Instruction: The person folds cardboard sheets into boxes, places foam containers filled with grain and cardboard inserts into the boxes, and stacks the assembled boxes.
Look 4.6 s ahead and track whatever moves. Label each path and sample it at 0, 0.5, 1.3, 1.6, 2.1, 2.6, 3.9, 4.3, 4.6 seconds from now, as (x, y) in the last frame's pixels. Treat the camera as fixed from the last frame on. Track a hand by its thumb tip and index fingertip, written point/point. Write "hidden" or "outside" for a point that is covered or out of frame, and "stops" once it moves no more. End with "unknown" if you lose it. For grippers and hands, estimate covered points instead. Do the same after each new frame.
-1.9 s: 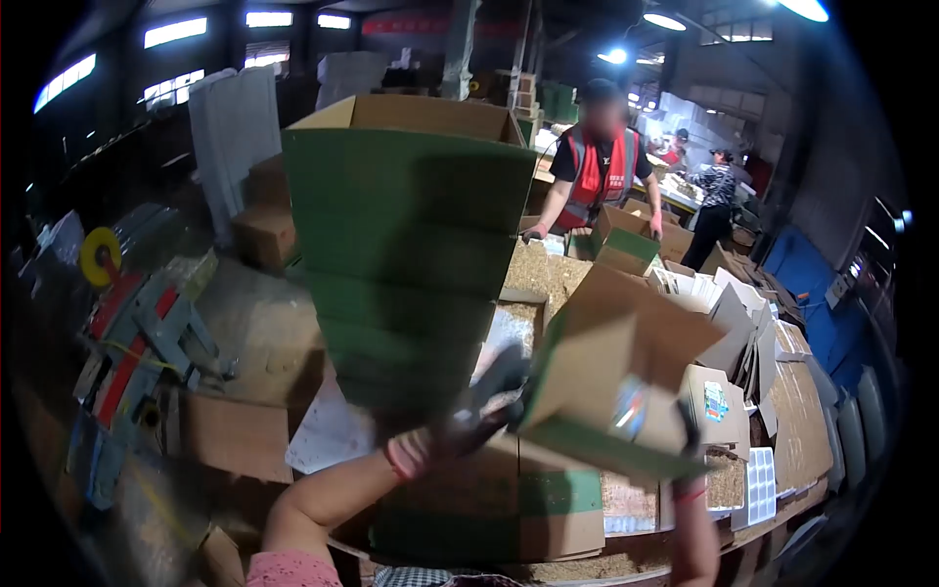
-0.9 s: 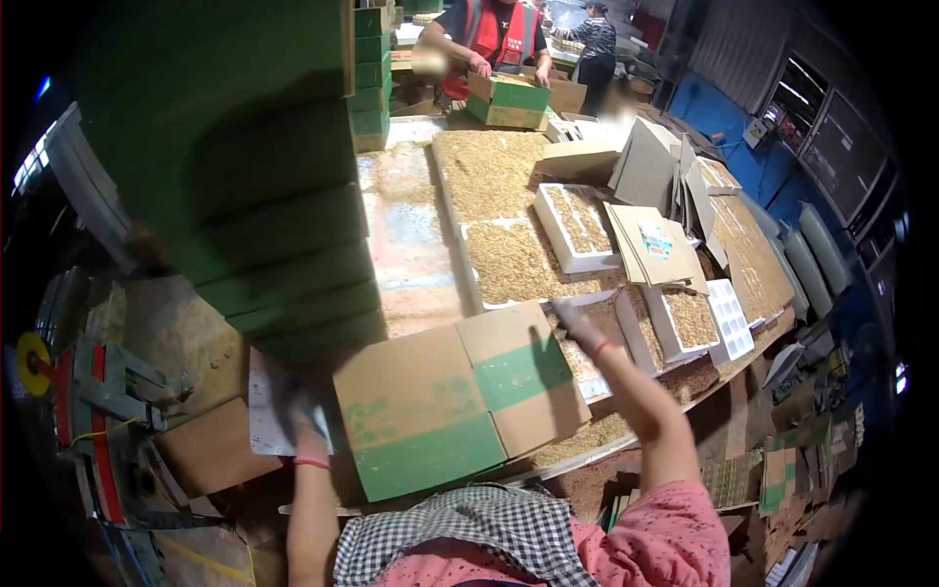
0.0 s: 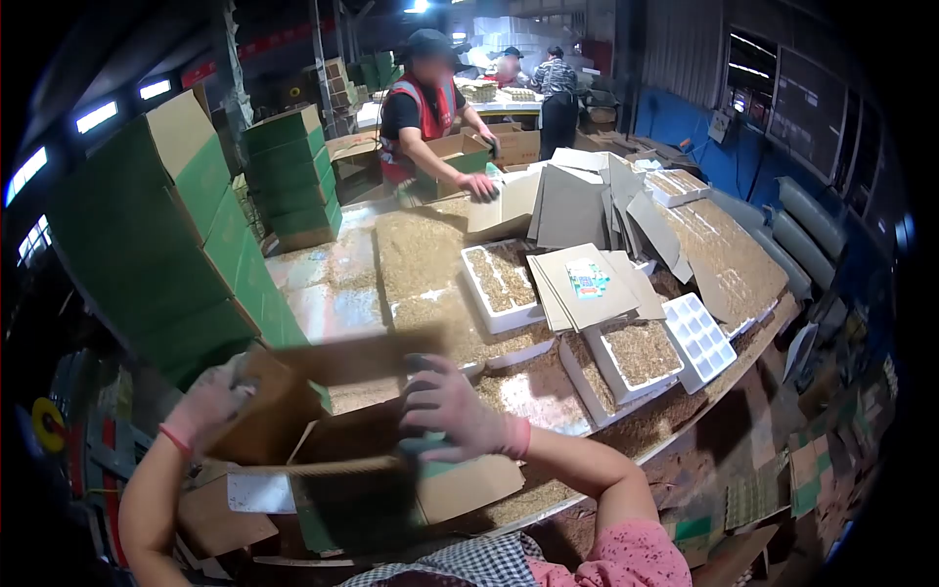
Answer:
green and brown cardboard box: (335, 418) (388, 441) (381, 431) (352, 461) (360, 430) (363, 440) (386, 369) (403, 383) (370, 423)
white foam tray of grain: (503, 283) (503, 283) (503, 283) (503, 283) (494, 325) (450, 315) (390, 379) hidden hidden
cardboard insert sheet: hidden hidden (496, 226) (496, 226) (496, 226) (496, 226) (494, 222) (391, 335) (353, 435)
small colorful printed card: hidden hidden hidden hidden hidden hidden hidden (599, 249) (588, 269)
left hand: (251, 387)/(250, 356) (447, 483)/(461, 444) (258, 423)/(272, 400) (265, 456)/(260, 419) (278, 433)/(279, 404) (276, 427)/(282, 401) (299, 364)/(292, 338) (358, 372)/(382, 342) (367, 474)/(373, 450)
right hand: (418, 441)/(418, 417) (378, 295)/(393, 249) (331, 469)/(319, 446) (395, 345)/(398, 331) (521, 367)/(540, 349) (519, 328)/(498, 330) (490, 213)/(492, 212) (537, 269)/(532, 255) (589, 285)/(596, 281)

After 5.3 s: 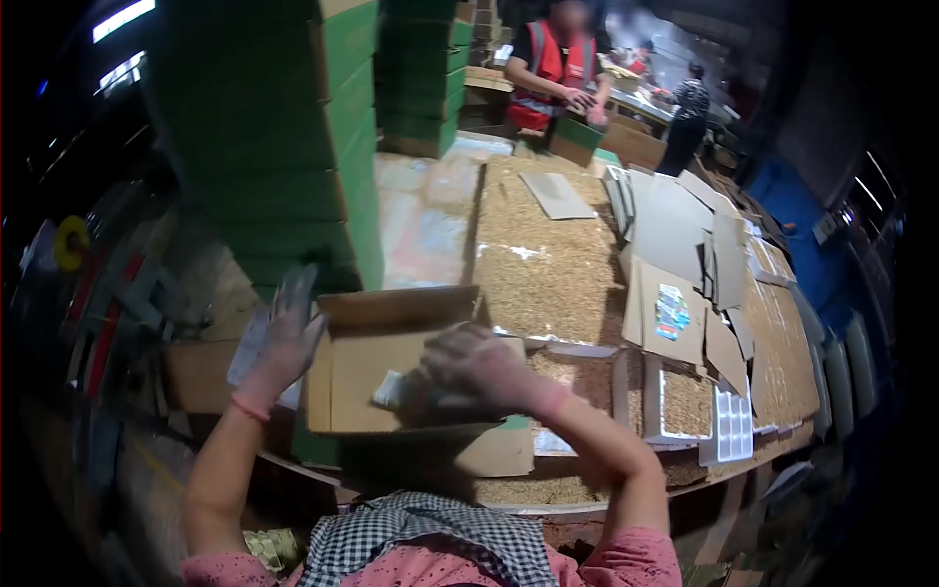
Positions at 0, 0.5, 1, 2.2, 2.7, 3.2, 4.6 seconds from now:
green and brown cardboard box: (399, 374) (386, 380) (563, 2) hidden outside stops
green and brown cardboard box: (491, 448) (491, 448) (491, 448) (403, 346) (450, 383) (464, 396) (407, 370)
left hand: (318, 324)/(308, 280) (355, 412)/(324, 352) (159, 92)/(164, 68) (293, 338)/(260, 311) (348, 309)/(352, 275) (490, 450)/(526, 427) (309, 356)/(308, 338)
right hand: (463, 366)/(450, 345) (462, 380)/(478, 351) (617, 95)/(606, 90) (562, 329)/(573, 301) (475, 405)/(489, 375) (512, 263)/(539, 221) (577, 334)/(599, 343)

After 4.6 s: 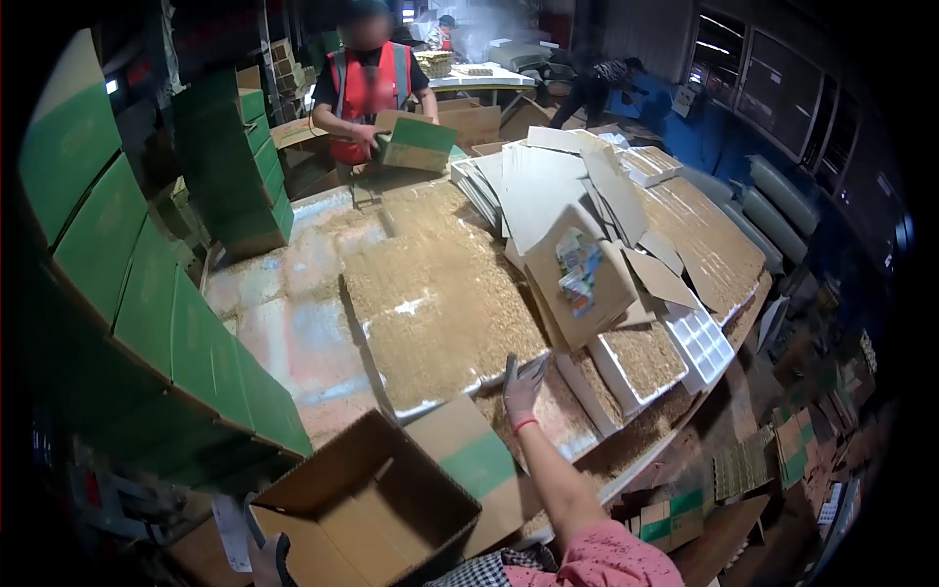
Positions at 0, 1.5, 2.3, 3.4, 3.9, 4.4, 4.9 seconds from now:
green and brown cardboard box: (367, 506) outside (386, 518) (363, 568) (357, 547) (312, 557) hidden
white foam tray of grain: (491, 340) (395, 490) (381, 514) hidden hidden hidden hidden
cardboard insert sheet: hidden (486, 388) (473, 348) (337, 530) (371, 525) (393, 448) hidden
left hand: (278, 544)/(266, 524) (297, 505)/(287, 461) (404, 514)/(387, 476) (282, 530)/(262, 497) (334, 542)/(287, 514) (311, 514)/(276, 459) unknown
right hand: (504, 365)/(531, 356) (470, 487)/(448, 435) (474, 384)/(486, 357) (408, 543)/(384, 545) (410, 509)/(375, 488) (493, 434)/(476, 407) unknown

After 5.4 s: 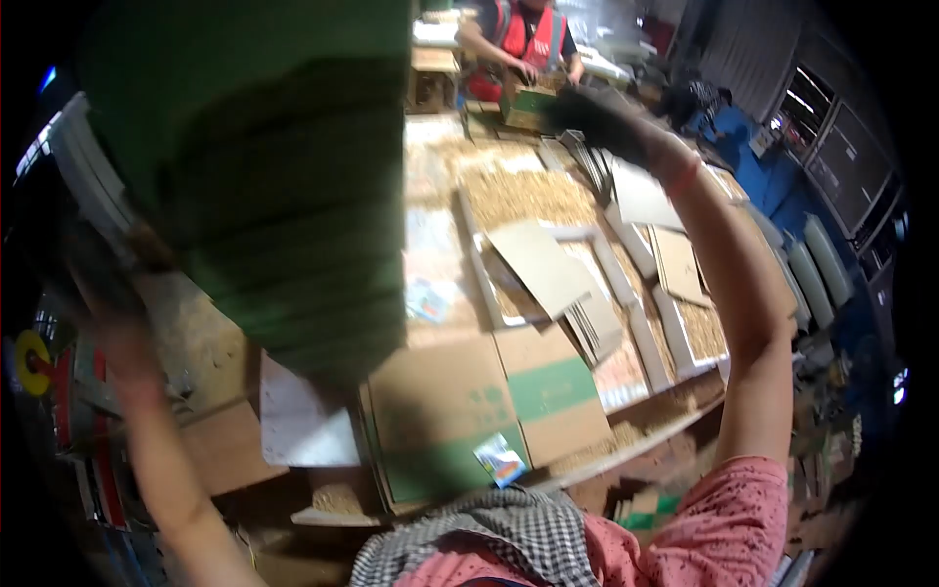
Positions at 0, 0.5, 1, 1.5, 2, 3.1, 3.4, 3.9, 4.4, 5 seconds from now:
green and brown cardboard box: (484, 411) (510, 408) (515, 401) (536, 395) (613, 384) (544, 397) (543, 349) (485, 448) (467, 443) (468, 430)
white foam tray of grain: (506, 286) (506, 286) (506, 286) (506, 286) (506, 286) (506, 286) (506, 286) (506, 286) (513, 286) (503, 256)
left hand: (103, 250)/(89, 213) (413, 397)/(366, 385) (410, 395)/(369, 381) (411, 414)/(367, 397) (506, 381)/(480, 336) (537, 396)/(527, 311) (436, 384)/(438, 351) (402, 444)/(385, 387) (380, 447)/(393, 424) (377, 431)/(365, 397)
right hand: (578, 113)/(558, 128) (555, 347)/(563, 317) (585, 333)/(583, 322) (620, 323)/(619, 295) (637, 319)/(647, 286) (623, 356)/(612, 340) (647, 406)/(627, 380) (568, 307)/(554, 304) (540, 317)/(535, 318) (529, 270)/(523, 285)

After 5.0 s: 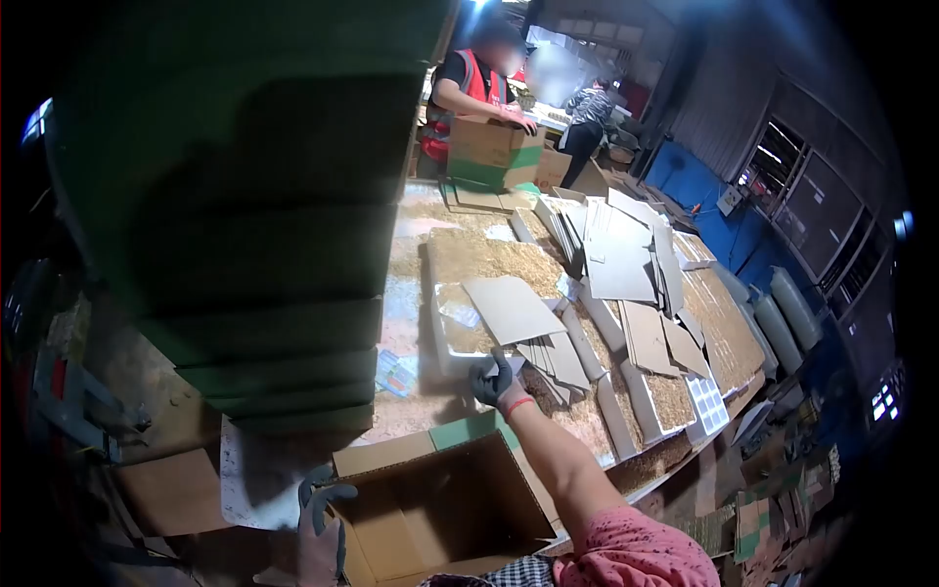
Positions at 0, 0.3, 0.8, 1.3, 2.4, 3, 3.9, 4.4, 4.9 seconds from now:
green and brown cardboard box: (440, 514) (434, 507) (438, 502) (430, 489) (449, 467) (487, 427) (469, 458) (456, 475) (446, 448)
white foam tray of grain: (472, 330) (471, 329) (479, 315) (510, 321) (463, 476) (489, 434) (467, 466) hidden hidden
cardboard insert sheet: (511, 310) (511, 310) (511, 310) (545, 283) (575, 289) (534, 284) (547, 305) (458, 474) (451, 456)
left hand: (351, 518)/(337, 483) (345, 518)/(345, 493) (358, 513)/(352, 492) (343, 487)/(346, 453) (381, 440)/(376, 400) (505, 313)/(512, 267) (439, 493)/(404, 436) (375, 461)/(348, 419) (354, 466)/(331, 434)
right hand: (499, 348)/(492, 364) (496, 345)/(473, 345) (497, 326)/(487, 339) (579, 336)/(551, 346) (527, 327)/(532, 311) (556, 281)/(556, 263) (585, 320)/(581, 315) (515, 493)/(489, 509) (457, 491)/(426, 475)

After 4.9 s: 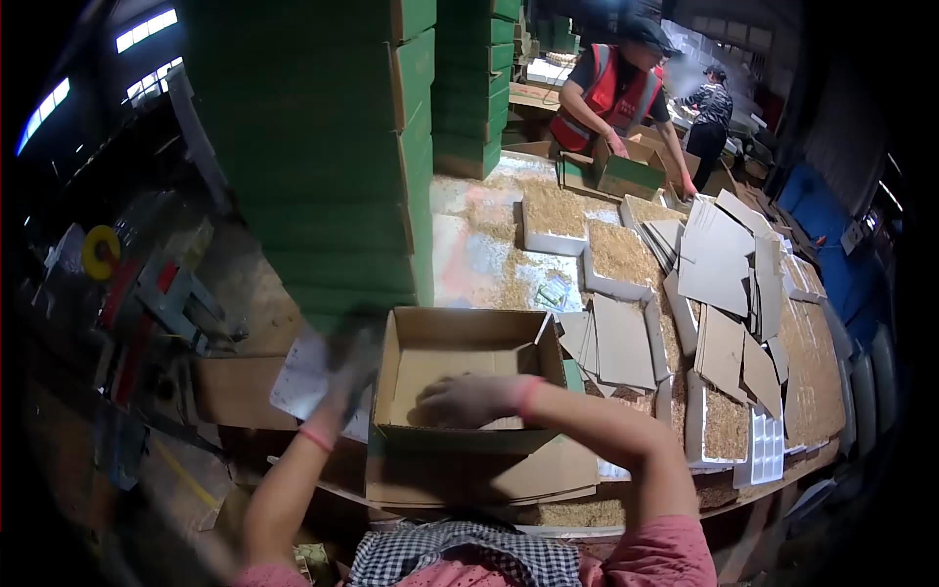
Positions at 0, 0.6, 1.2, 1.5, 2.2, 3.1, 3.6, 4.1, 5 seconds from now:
green and brown cardboard box: (491, 473) (491, 473) (491, 473) (491, 473) (491, 473) (491, 473) (491, 473) (491, 473) (621, 391)
tall stack of green boxes: (323, 169) (323, 169) (323, 169) (323, 169) (367, 177) (391, 121) (348, 85) (362, 85) (362, 85)
cardboard insert sheet: (455, 379) (431, 405) hidden hidden hidden hidden hidden hidden hidden
left hand: (375, 364)/(370, 336) (426, 412)/(399, 359) outside outside (324, 321)/(367, 302) (374, 225)/(376, 203) (324, 106)/(304, 84) (355, 199)/(344, 158) (495, 397)/(497, 341)
right hand: (450, 415)/(430, 392) (529, 406)/(535, 389) unknown

